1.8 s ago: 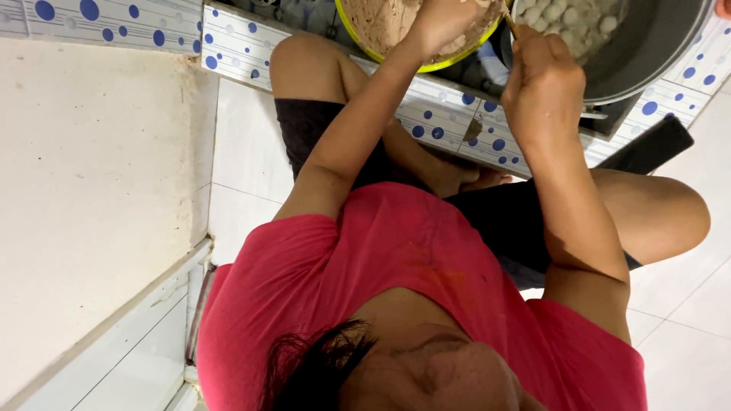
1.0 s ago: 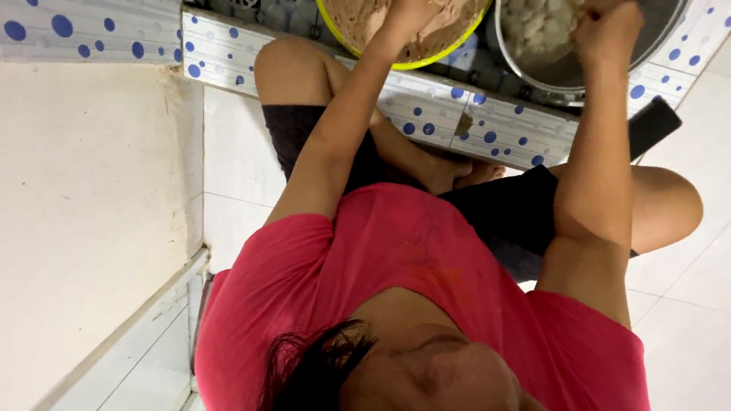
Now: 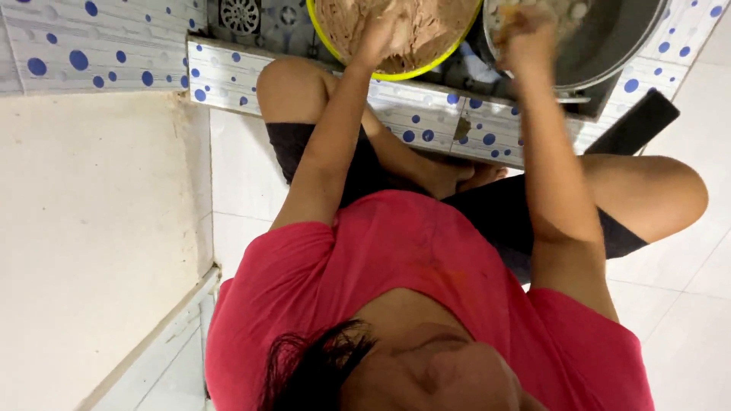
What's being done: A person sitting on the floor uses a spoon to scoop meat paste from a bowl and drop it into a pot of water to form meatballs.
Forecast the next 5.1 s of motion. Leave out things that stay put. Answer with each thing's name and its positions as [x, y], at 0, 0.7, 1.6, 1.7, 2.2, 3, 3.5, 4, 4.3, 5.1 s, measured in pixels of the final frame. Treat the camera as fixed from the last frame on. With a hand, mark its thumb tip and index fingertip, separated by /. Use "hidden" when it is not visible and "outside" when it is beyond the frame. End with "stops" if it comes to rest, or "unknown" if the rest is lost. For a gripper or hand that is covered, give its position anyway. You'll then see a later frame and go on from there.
gold spoon: [506, 15] [432, 16] [432, 16] [432, 16] [432, 16] [420, 26] outside outside [528, 6] [528, 7]
left hand: outside/[398, 15] [401, 13]/[389, 18] outside outside [374, 0]/[375, 0] [386, 5]/outside outside [407, 4]/outside outside/[389, 3] outside/[385, 6]
right hand: [516, 26]/[511, 16] [365, 92]/[353, 80] [150, 260]/[134, 261] [143, 260]/[113, 257] [144, 277]/[109, 272] [431, 73]/[432, 53] [494, 52]/[492, 47] [513, 56]/[505, 64] [511, 60]/[505, 68] [509, 61]/[502, 69]

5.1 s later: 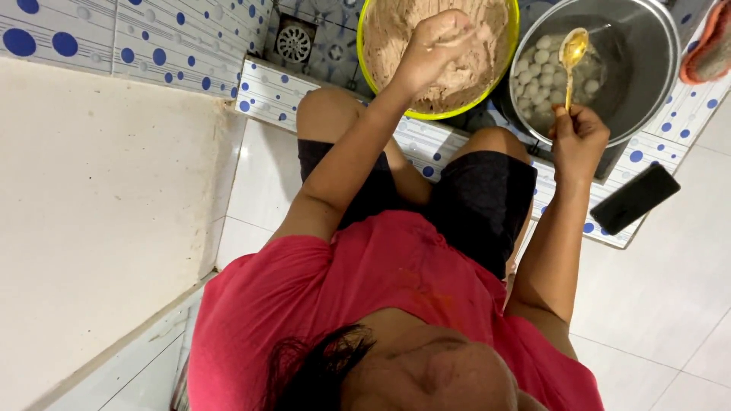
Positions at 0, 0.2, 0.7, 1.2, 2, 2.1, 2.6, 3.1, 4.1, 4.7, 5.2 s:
gold spoon: [570, 70] [569, 69] [570, 68] [570, 68] [581, 58] [578, 54] [516, 55] [490, 57] [568, 77] [484, 94] [477, 92]
meatball: hidden [457, 32] [454, 31] [452, 30] [454, 36] [457, 33] [461, 47] [458, 43] hidden hidden hidden
left hand: [482, 36]/[471, 42] [480, 52]/[475, 33] [481, 27]/[463, 49] [485, 52]/[460, 50] [486, 55]/[457, 54] [486, 55]/[472, 49] [495, 69]/[479, 53] [484, 67]/[480, 54] [446, 69]/[442, 65] [473, 57]/[467, 37] [456, 32]/[458, 29]
right hand: [561, 105]/[553, 112] [561, 105]/[553, 112] [561, 105]/[553, 111] [560, 105]/[552, 111] [577, 103]/[565, 92] [574, 101]/[563, 90] [538, 97]/[531, 72] [513, 105]/[507, 74] [572, 90]/[570, 95] [512, 115]/[498, 107] [499, 117]/[488, 108]

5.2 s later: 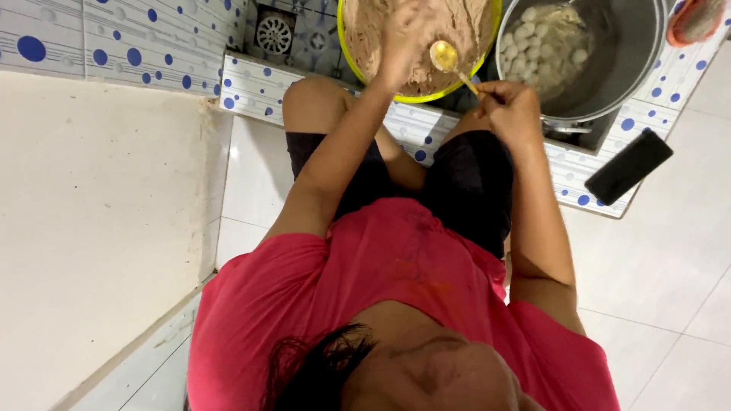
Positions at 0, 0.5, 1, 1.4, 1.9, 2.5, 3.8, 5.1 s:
gold spoon: [459, 72] [449, 67] [444, 65] [443, 59] [444, 57] [442, 59] [472, 34] [545, 48]
meatball: hidden [417, 15] [417, 19] [417, 0] outside [427, 2] [430, 19] hidden
left hand: [433, 11]/[435, 7] [441, 26]/[431, 11] [441, 29]/[434, 12] [442, 15]/outside [455, 15]/outside [459, 17]/outside [465, 39]/[462, 14] [422, 53]/[414, 52]
right hand: [482, 96]/[471, 88] [458, 92]/[455, 83] [453, 89]/[450, 80] [450, 83]/[448, 74] [451, 81]/[449, 72] [449, 82]/[446, 72] [494, 71]/[486, 44] [556, 71]/[544, 64]

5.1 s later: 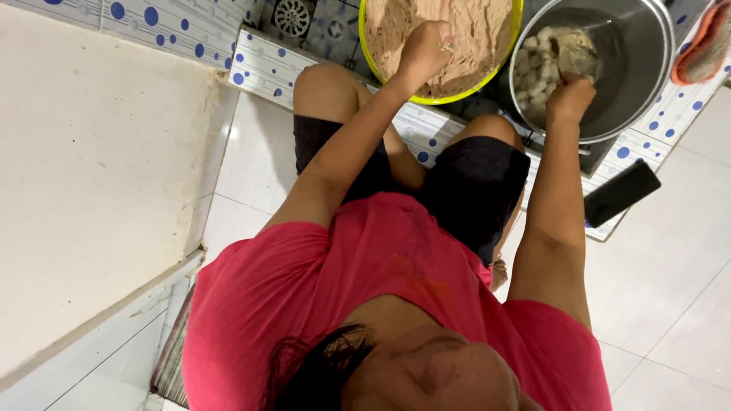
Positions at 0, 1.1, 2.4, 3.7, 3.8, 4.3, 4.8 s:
gold spoon: [560, 62] [485, 76] [474, 73] [472, 73] [471, 73] [472, 77] [503, 49]
meatball: hidden hidden hidden [471, 17] [470, 19] [466, 27] [462, 33]
left hand: [443, 48]/[436, 45] [477, 45]/[482, 52] [484, 32]/[485, 7] [497, 43]/outside [490, 33]/outside [494, 46]/[484, 23] [479, 27]/[485, 11]
right hand: [568, 86]/[557, 78] [502, 85]/[493, 81] [479, 90]/[474, 77] [476, 85]/[473, 75] [476, 85]/[474, 75] [475, 87]/[474, 76] [506, 74]/[502, 63]

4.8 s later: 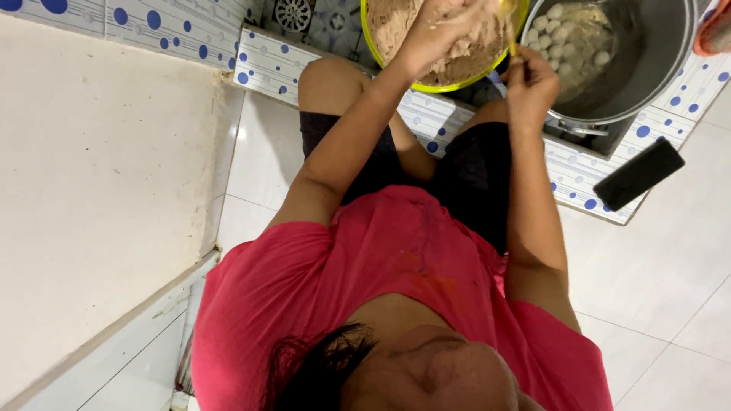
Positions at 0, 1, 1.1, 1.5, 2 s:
gold spoon: [511, 32] [483, 49] [483, 53] [543, 54] [560, 67]
meatball: [468, 18] [461, 29] [464, 33] [534, 27] hidden
left hand: [485, 11]/outside [478, 43]/[475, 39] [467, 51]/[470, 44] [445, 54]/[446, 55] [433, 59]/[436, 61]
right hand: [515, 58]/[511, 47] [497, 88]/[495, 65] [496, 89]/[488, 72] [550, 85]/[546, 70] [573, 88]/[564, 73]

